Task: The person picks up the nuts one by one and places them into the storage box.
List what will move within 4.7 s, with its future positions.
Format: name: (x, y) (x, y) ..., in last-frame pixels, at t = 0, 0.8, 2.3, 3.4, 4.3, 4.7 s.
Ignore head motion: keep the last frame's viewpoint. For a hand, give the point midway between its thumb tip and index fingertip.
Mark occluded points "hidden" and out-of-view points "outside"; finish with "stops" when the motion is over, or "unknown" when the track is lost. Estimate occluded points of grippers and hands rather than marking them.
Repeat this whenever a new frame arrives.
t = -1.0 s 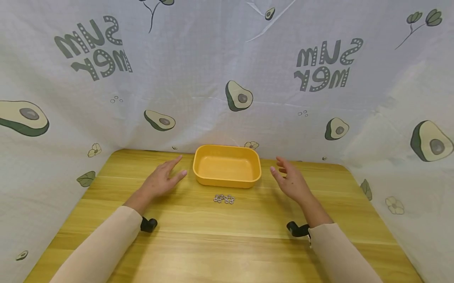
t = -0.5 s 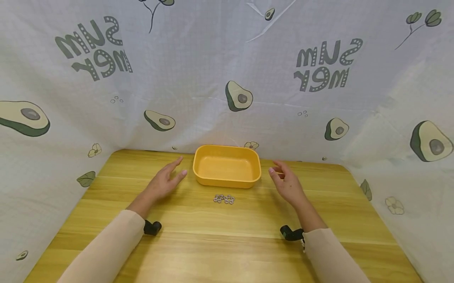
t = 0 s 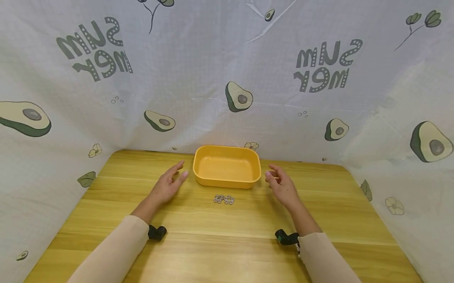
left hand: (193, 167) (197, 166) (200, 163) (205, 164) stops
right hand: (276, 168) (266, 180) (244, 196) (240, 202) stops

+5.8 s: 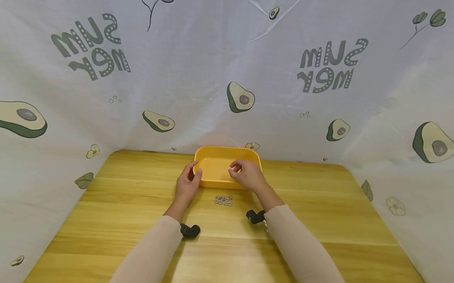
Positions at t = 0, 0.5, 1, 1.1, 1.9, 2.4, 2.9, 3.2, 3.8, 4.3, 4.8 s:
right hand: (238, 172) (234, 167) (234, 168) (234, 168) (236, 162) (237, 163) (238, 175) (239, 182) (239, 197) (238, 207) (238, 208)

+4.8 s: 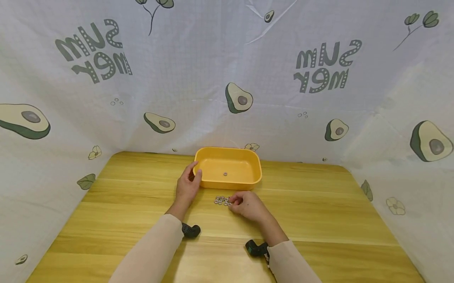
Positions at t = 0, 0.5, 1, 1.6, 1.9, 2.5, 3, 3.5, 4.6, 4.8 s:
small silver hex nut: (230, 204) (230, 204) (230, 202) (229, 197) (230, 189) (233, 171) (230, 166) (227, 165) stops
right hand: (237, 208) (238, 208) (237, 206) (236, 201) (237, 193) (241, 174) (237, 167) (233, 165) (234, 161) (233, 162)

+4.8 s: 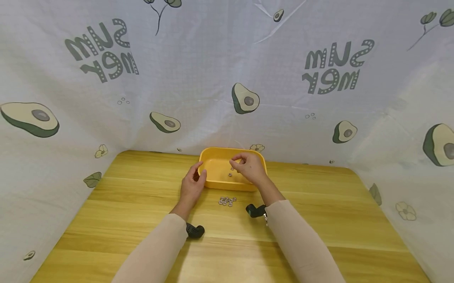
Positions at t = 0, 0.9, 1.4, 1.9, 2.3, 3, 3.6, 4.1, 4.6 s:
right hand: (238, 162) (243, 184) (243, 199) stops

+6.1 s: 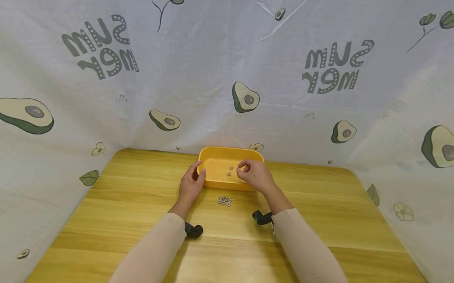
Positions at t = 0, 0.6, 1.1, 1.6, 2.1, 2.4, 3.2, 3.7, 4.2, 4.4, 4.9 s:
right hand: (246, 172) (243, 166) (243, 167) (243, 168) (242, 167) (242, 164) (236, 177) (233, 191) (238, 200) stops

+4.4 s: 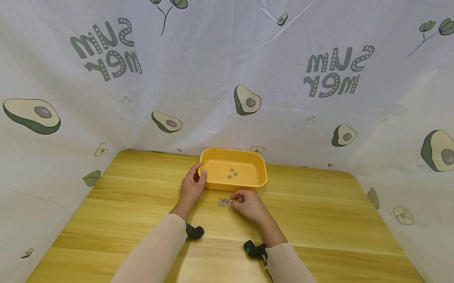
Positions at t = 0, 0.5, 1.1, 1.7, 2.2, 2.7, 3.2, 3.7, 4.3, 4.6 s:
small silver hex nut: (231, 202) (231, 202) (231, 202) (231, 201) (232, 199) (233, 197) (234, 193) (235, 186) (232, 174) (231, 171)
right hand: (240, 204) (238, 206) (238, 207) (239, 205) (240, 203) (242, 200) (242, 197) (242, 189) (240, 176) (239, 174)

